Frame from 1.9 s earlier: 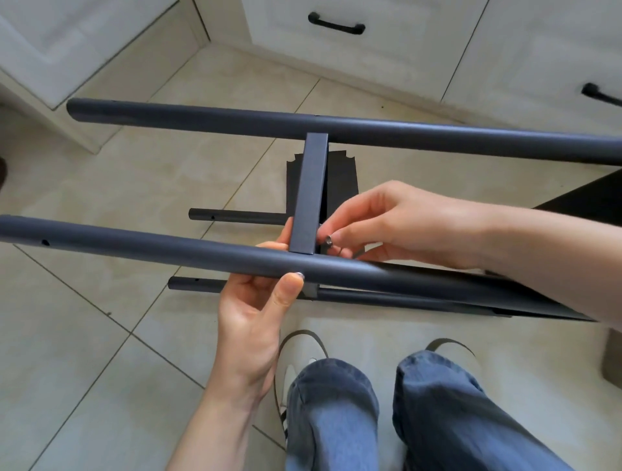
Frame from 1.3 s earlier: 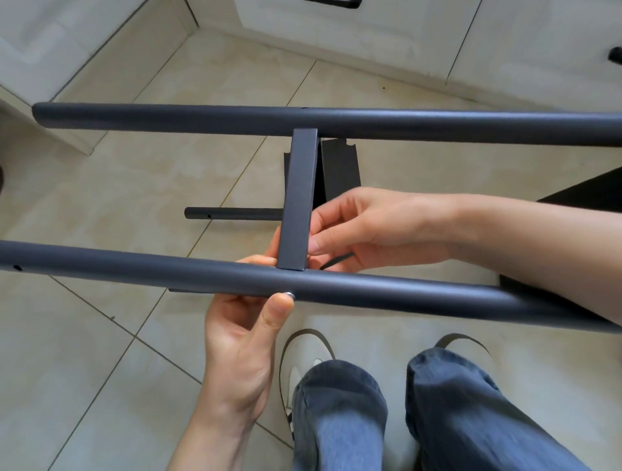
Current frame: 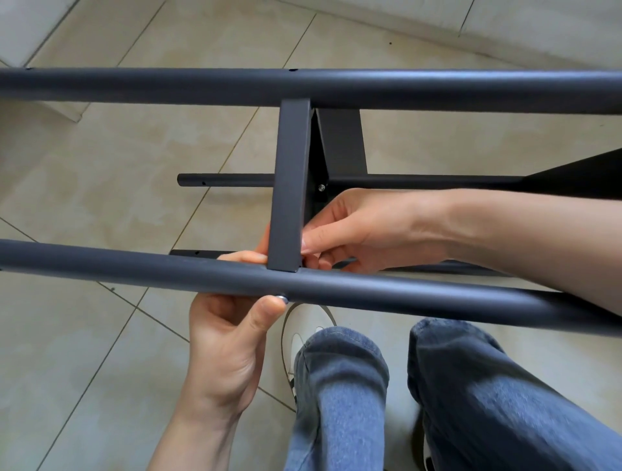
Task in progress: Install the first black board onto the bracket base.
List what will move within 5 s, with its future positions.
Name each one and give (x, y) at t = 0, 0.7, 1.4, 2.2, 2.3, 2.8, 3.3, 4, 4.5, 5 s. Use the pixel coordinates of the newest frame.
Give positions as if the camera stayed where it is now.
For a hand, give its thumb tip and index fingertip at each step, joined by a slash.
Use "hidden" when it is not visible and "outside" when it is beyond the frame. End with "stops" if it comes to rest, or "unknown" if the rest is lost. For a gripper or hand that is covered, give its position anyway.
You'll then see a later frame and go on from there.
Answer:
right hand: (294, 254)/(299, 273) (284, 253)/(294, 270) (295, 250)/(291, 264) (285, 247)/(310, 260) (297, 252)/(303, 263) (295, 253)/(304, 264) (288, 252)/(296, 266) (298, 252)/(307, 265) (295, 252)/(298, 258) (299, 256)/(309, 266)

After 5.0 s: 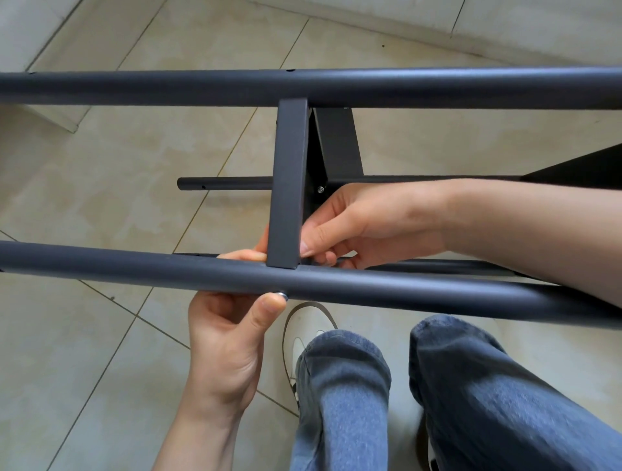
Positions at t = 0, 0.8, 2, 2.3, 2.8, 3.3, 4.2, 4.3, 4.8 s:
black metal shelf rack: (289, 185) (286, 187) (276, 214) (298, 189) hidden hidden hidden hidden hidden
left hand: (282, 287)/(269, 255) (282, 285)/(268, 253) (267, 285)/(268, 264) (278, 288)/(290, 264) (420, 161)/(407, 130) unknown
right hand: (296, 262)/(307, 271) (294, 258)/(299, 266) (256, 194)/(283, 199) (268, 199)/(312, 167) outside unknown

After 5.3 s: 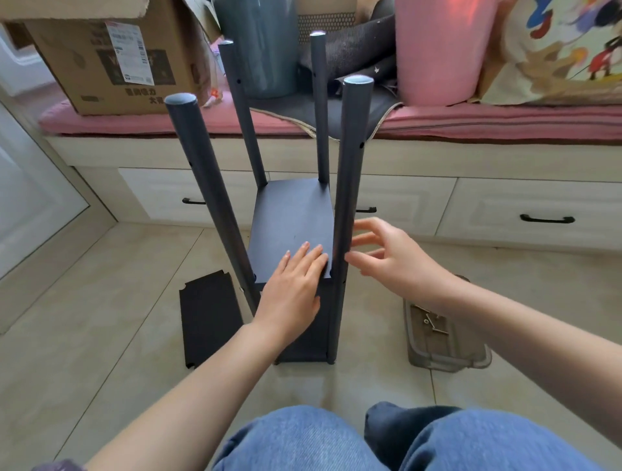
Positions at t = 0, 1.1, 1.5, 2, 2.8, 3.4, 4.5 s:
silver bolt: hidden hidden hidden (441, 312) (409, 291) (353, 287) (350, 285)
left hand: (316, 284)/(326, 243) (345, 283)/(328, 250) (342, 274)/(328, 252) (342, 271)/(332, 248) (343, 277)/(331, 253) (338, 288)/(329, 246) (302, 271)/(314, 300)
right hand: (343, 251)/(342, 226) (377, 265)/(375, 255) (444, 324)/(444, 322) (439, 332)/(439, 332) (411, 295)/(416, 293) (355, 297)/(367, 296) (354, 295)/(361, 294)

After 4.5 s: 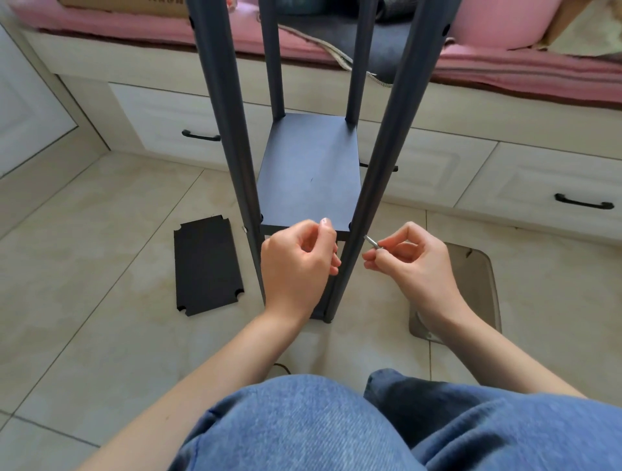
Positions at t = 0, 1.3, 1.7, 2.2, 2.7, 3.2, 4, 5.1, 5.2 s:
left hand: (320, 217)/(329, 253) (344, 224)/(357, 229) (344, 223)/(355, 228) (348, 225)/(355, 231) (346, 225)/(353, 230) (344, 227)/(351, 232) (345, 226)/(351, 231) (342, 222)/(352, 230) (343, 221)/(352, 228)
right hand: (375, 254)/(385, 253) (367, 248)/(374, 247) (369, 248)/(373, 246) (370, 242)/(372, 242) (367, 248)/(372, 244) (368, 249)/(373, 246) (368, 243)/(366, 238) stops

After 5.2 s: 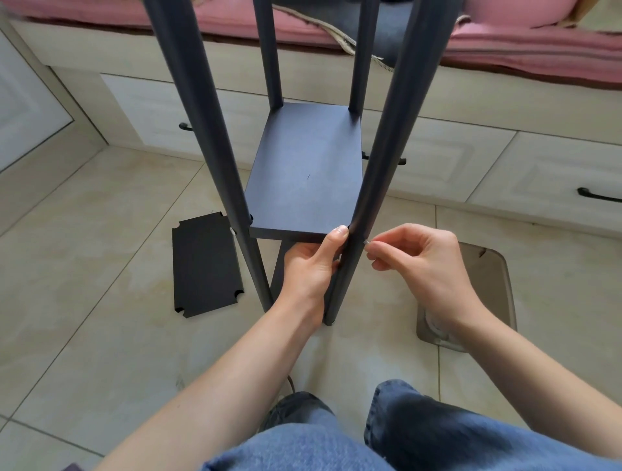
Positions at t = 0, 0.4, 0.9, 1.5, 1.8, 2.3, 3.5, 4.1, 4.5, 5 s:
left hand: (344, 224)/(354, 232) (343, 225)/(355, 233) (343, 225)/(355, 233) (341, 227)/(352, 236) (342, 226)/(355, 235) (343, 223)/(360, 234) (344, 219)/(362, 230) (344, 217)/(361, 236) (339, 212)/(357, 231) (339, 220)/(352, 238)
right hand: (368, 246)/(370, 246) (369, 244)/(366, 248) (369, 245)/(368, 249) (368, 243)/(367, 247) (369, 244)/(367, 248) (372, 238)/(366, 247) (368, 246)/(371, 217) (371, 243)/(366, 218) (365, 241)/(358, 211) (361, 245)/(353, 217)

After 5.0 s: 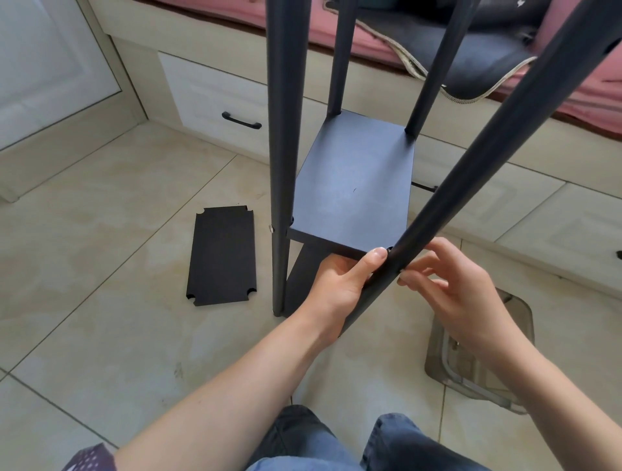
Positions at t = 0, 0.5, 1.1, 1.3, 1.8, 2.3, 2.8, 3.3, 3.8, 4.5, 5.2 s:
silver bolt: (401, 272) (406, 273) (408, 274) (411, 274) (414, 273) (408, 274) (401, 280) (390, 280) (386, 282) (377, 280) (373, 285)
left hand: (386, 246)/(390, 264) (389, 245)/(391, 267) (391, 246)/(394, 269) (392, 245)/(398, 268) (396, 241)/(404, 262) (393, 248)/(399, 263) (388, 251)/(399, 264) (373, 244)/(387, 264) (369, 242)/(379, 268) (364, 242)/(372, 270) (359, 251)/(368, 275)
right hand: (403, 275)/(403, 245) (400, 281)/(407, 274) (407, 276)/(411, 274) (405, 280)/(417, 272) (413, 280)/(433, 227) (410, 278)/(432, 227) (401, 283)/(416, 261) (389, 285)/(385, 259) (386, 281)/(380, 253) (377, 281)/(373, 260) (377, 287)/(369, 264)

